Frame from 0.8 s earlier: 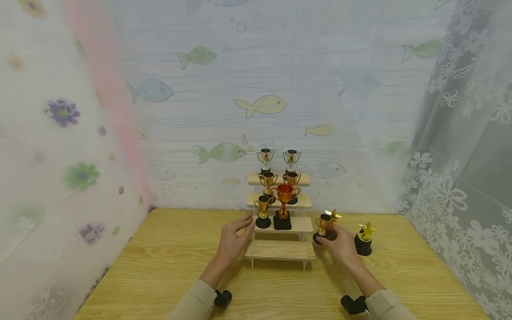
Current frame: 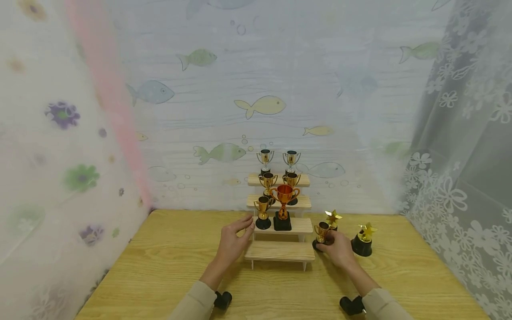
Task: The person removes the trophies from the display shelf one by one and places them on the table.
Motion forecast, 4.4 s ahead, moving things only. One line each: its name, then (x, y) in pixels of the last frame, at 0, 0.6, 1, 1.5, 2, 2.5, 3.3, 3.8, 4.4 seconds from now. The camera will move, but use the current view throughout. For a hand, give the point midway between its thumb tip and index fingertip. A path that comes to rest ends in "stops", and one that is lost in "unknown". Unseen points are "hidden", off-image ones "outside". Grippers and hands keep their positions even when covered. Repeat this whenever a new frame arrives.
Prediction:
right hand: (317, 242) (318, 243) (323, 245) (325, 245) (320, 242) (304, 232) (285, 222) (278, 219) (277, 217)

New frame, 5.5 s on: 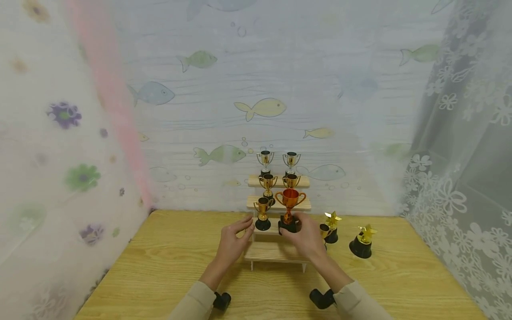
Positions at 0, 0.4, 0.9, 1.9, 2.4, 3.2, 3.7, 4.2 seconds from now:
large red-orange cup trophy: (290, 211) (294, 212) (301, 215) (316, 218) (321, 220) (331, 222) (335, 223) (340, 225)
right hand: (282, 222) (287, 224) (294, 227) (309, 229) (316, 230) (324, 232) (329, 234) (333, 236)

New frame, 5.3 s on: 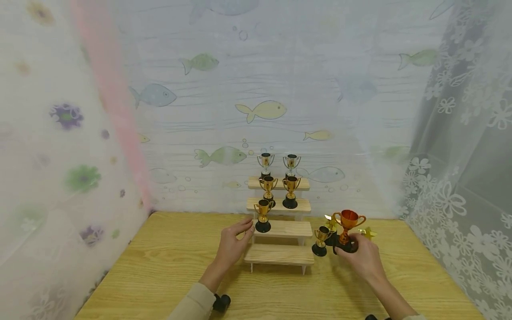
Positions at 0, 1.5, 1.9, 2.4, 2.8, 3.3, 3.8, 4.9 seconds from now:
right hand: (339, 242) (336, 248) (335, 249) (336, 250) (338, 248) (341, 248) (337, 249) (304, 237)

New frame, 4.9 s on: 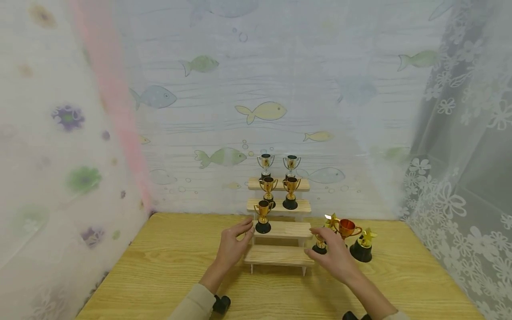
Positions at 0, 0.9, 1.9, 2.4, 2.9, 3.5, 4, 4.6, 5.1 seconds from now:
small gold cup trophy: (263, 217) (263, 217) (263, 217) (263, 217) (264, 216) (263, 217) (265, 216) (271, 218) (277, 220)
right hand: (304, 238) (283, 234) (263, 225) (260, 222) (259, 222) (259, 222) (260, 223) (266, 226) (271, 228)

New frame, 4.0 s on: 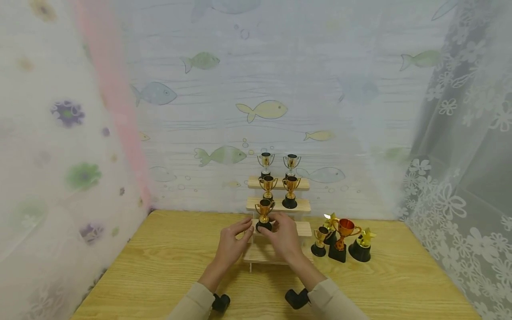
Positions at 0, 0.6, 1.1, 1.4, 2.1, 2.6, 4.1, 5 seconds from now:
small gold cup trophy: (264, 215) (271, 217) (277, 219) (280, 219) (288, 220) (291, 222) (309, 229) (317, 233)
right hand: (259, 222) (265, 225) (270, 227) (274, 227) (282, 229) (286, 231) (302, 238) (311, 241)

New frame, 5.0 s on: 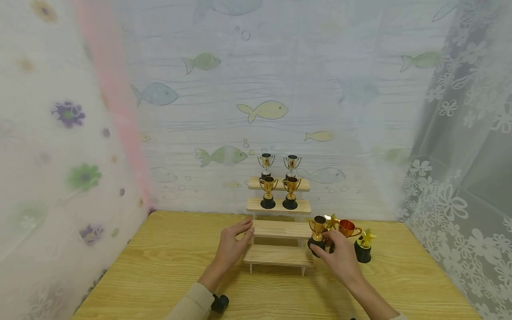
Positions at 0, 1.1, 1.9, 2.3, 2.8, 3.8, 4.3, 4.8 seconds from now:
small gold cup trophy: (318, 234) (329, 242) (340, 248) (345, 250) (350, 253) (358, 259) stops
right hand: (311, 242) (323, 248) (335, 255) (339, 257) (343, 259) (352, 265) stops

